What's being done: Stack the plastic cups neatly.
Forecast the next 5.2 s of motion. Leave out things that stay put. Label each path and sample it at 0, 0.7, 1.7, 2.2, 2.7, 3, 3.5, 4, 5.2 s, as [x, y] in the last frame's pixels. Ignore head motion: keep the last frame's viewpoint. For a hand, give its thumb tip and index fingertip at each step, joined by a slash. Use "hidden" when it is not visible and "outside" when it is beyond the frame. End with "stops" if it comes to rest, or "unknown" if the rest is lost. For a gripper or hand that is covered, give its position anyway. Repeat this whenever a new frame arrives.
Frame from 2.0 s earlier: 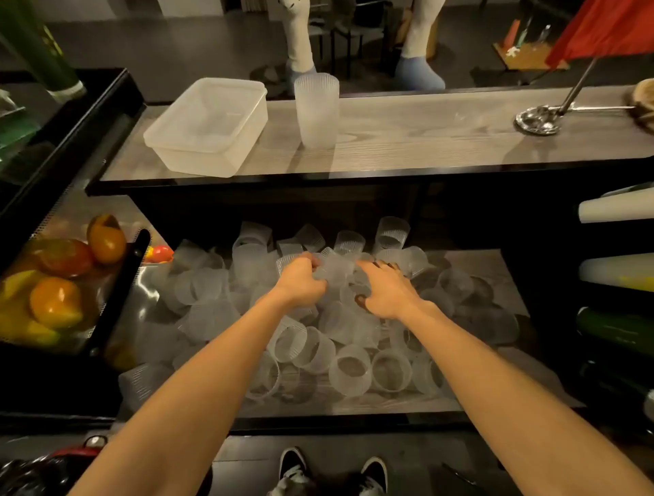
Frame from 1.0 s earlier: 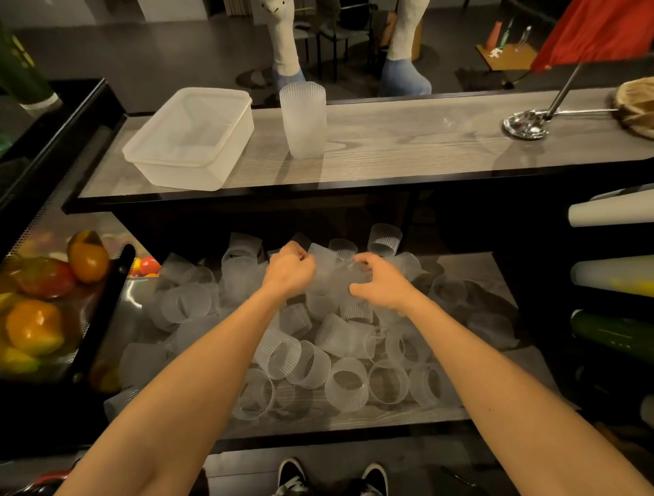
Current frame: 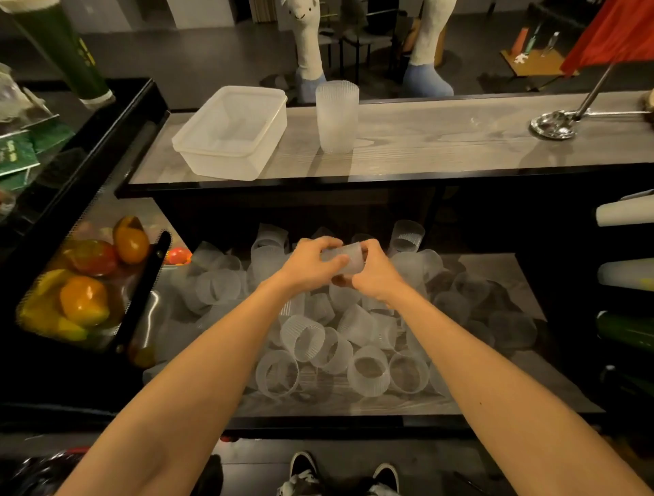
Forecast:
stack of translucent ribbed plastic cups: [343, 259] [283, 272] [308, 272] [301, 277] [295, 281] [321, 281] [321, 302] [319, 310] [365, 307]
translucent ribbed plastic cup: [302, 336] [299, 337] [321, 279] hidden hidden hidden hidden hidden hidden
translucent ribbed plastic cup: [357, 324] [357, 324] [357, 324] [349, 331] [331, 297] [332, 274] hidden hidden hidden
left hand: [347, 256]/[340, 241] [298, 286]/[278, 260] [321, 291]/[306, 251] [316, 292]/[298, 250] [304, 303]/[289, 256] [334, 305]/[328, 267] [328, 290]/[319, 272] [331, 291]/[325, 276] [372, 287]/[372, 285]
right hand: [332, 278]/[355, 247] [314, 321]/[308, 315] [330, 274]/[333, 293] [339, 341]/[341, 334] [352, 291]/[351, 298] [342, 279]/[340, 282] [340, 341]/[368, 336] [373, 318]/[377, 328] [421, 321]/[421, 315]

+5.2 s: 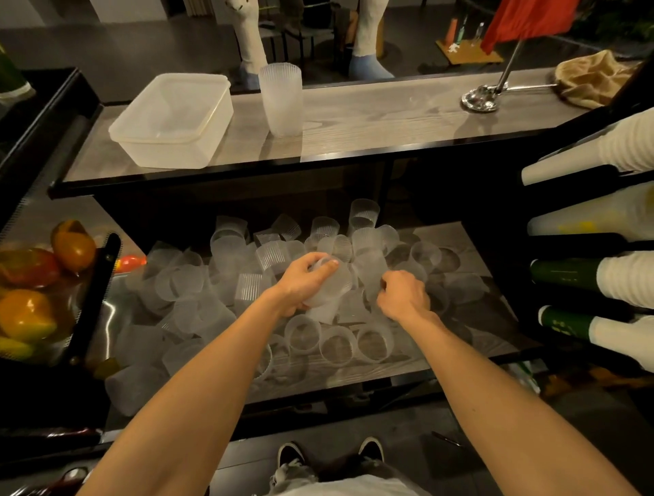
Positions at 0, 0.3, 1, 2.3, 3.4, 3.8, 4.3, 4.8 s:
stack of translucent ribbed plastic cups: [331, 280] [325, 274] [323, 272] [340, 267] [357, 272] [390, 286] [396, 283] [396, 285]
translucent ribbed plastic cup: [378, 289] [367, 275] [349, 249] hidden hidden hidden hidden hidden
left hand: [335, 260]/[336, 259] [330, 250]/[328, 251] [327, 239]/[329, 251] [345, 239]/[332, 248] [358, 231]/[348, 249] [388, 267]/[379, 276] [381, 267]/[383, 272] [382, 265]/[384, 274]
right hand: [385, 288]/[385, 283] [386, 263]/[386, 272] [355, 241]/[370, 245] [399, 300]/[404, 291] [377, 257]/[369, 247] [413, 272]/[404, 275] [436, 275]/[429, 289] [411, 317]/[428, 303]

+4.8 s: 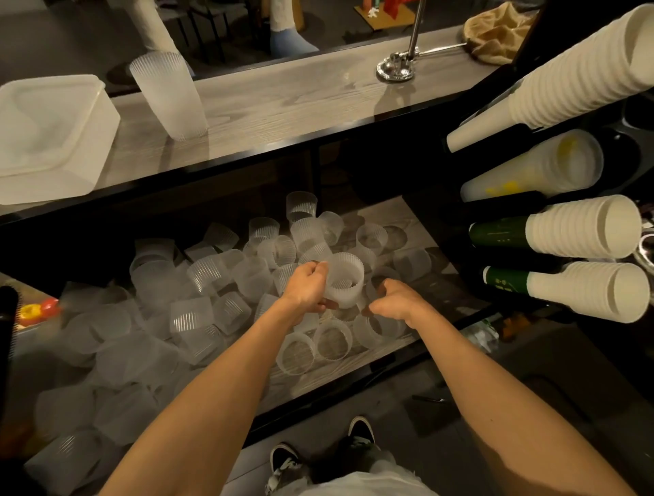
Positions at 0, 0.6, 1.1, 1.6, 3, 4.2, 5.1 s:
stack of translucent ribbed plastic cups: [342, 279] [338, 277] [339, 278] [340, 269] [343, 300] [356, 276] [334, 245]
translucent ribbed plastic cup: [373, 326] [381, 282] [337, 241] [341, 259] hidden hidden hidden
left hand: [324, 263]/[329, 270] [320, 260]/[323, 266] [316, 257]/[328, 261] [321, 238]/[334, 257] [323, 277]/[321, 288] [315, 271]/[313, 265] [341, 286]/[319, 253]
right hand: [364, 309]/[380, 288] [381, 271]/[381, 272] [351, 253]/[346, 254] [346, 277]/[351, 277] [361, 287]/[361, 279] [348, 286]/[362, 260] [326, 251]/[343, 218]

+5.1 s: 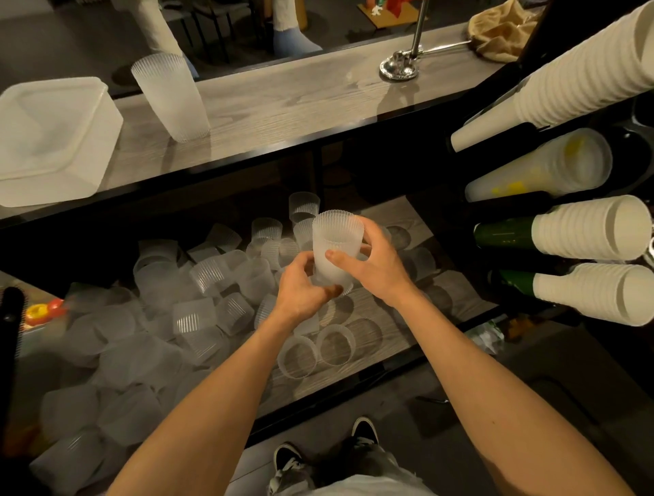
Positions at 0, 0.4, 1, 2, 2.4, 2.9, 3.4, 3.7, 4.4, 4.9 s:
stack of translucent ribbed plastic cups: [336, 246] [333, 258] [334, 314] [342, 332] [309, 334] [308, 349] [335, 335] [337, 330] [339, 327] [338, 320]
translucent ribbed plastic cup: hidden hidden hidden hidden hidden [302, 316] [302, 316] [306, 304] [331, 316] [333, 310]
left hand: [343, 288]/[321, 254] [345, 291]/[321, 255] [341, 349]/[323, 305] [340, 363]/[331, 330] [271, 343]/[282, 337] [274, 325]/[283, 346] [293, 326]/[293, 324] [295, 301]/[299, 311] [339, 319]/[330, 315] [348, 326]/[335, 287]
right hand: [328, 252]/[345, 219] [325, 277]/[339, 236] [331, 351]/[336, 302] [345, 363]/[345, 317] [314, 365]/[309, 319] [308, 385]/[308, 332] [339, 366]/[342, 326] [339, 359]/[344, 319] [333, 349]/[339, 322] [325, 341]/[328, 320]

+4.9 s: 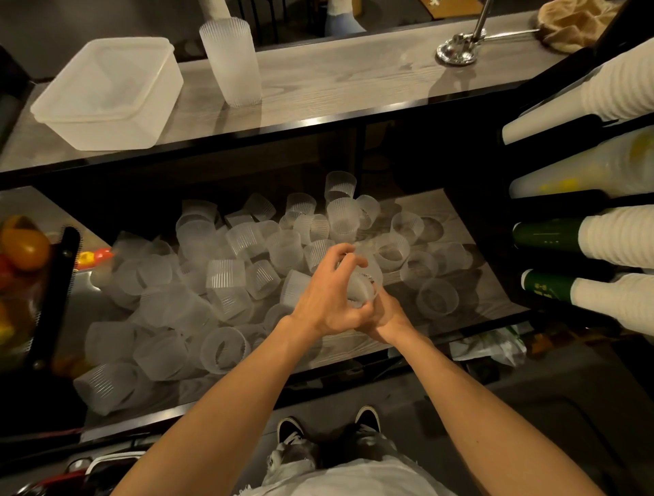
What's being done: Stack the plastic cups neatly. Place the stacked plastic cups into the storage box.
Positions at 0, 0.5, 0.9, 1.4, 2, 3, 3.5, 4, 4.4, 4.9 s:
stack of translucent ribbed plastic cups: [362, 297] [355, 290] [352, 286] [344, 293] [359, 264] [331, 269] [337, 279] [340, 282] [322, 219] [251, 69]
left hand: [372, 301]/[363, 263] [361, 302]/[352, 261] [361, 301]/[349, 260] [297, 268]/[288, 262] [307, 287]/[310, 277] [317, 307]/[315, 290] [327, 311]/[324, 302] [333, 313]/[335, 295] [322, 254]/[311, 226] [248, 95]/[228, 64]
right hand: [346, 316]/[351, 297] [347, 320]/[359, 295] [344, 317]/[356, 293] [339, 316]/[351, 280] [343, 281]/[368, 250] [322, 292]/[338, 256] [329, 302]/[341, 268] [341, 312]/[346, 275] [320, 249]/[332, 214] [253, 104]/[269, 67]

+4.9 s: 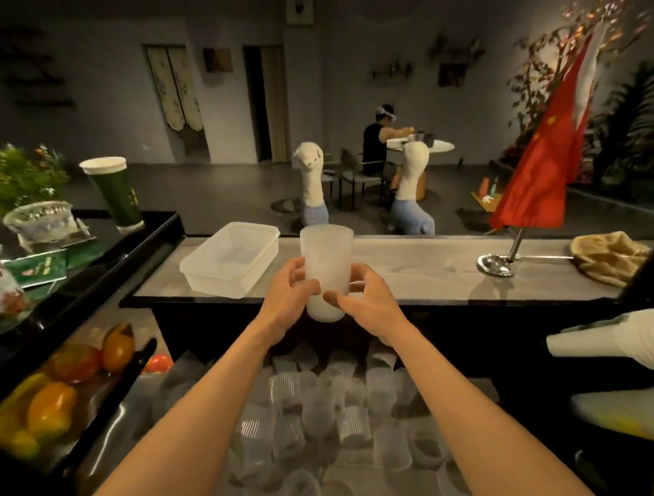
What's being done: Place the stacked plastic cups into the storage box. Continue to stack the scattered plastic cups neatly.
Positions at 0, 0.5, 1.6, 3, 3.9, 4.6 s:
stack of translucent ribbed plastic cups: [327, 268] [308, 178] [312, 201] [230, 185] [229, 194] [221, 195]
tall stack of frosted plastic cups: [315, 249] [315, 249] [312, 248] [237, 231] [236, 238] [227, 232]
left hand: [321, 286]/[313, 261] [309, 201]/[301, 177] [314, 222]/[309, 202] [237, 218]/[230, 201] [237, 226]/[221, 213] [289, 267]/[289, 267]
right hand: [323, 292]/[340, 266] [309, 211]/[324, 185] [314, 231]/[330, 211] [236, 219]/[251, 205] [244, 230]/[260, 222] [304, 269]/[302, 264]

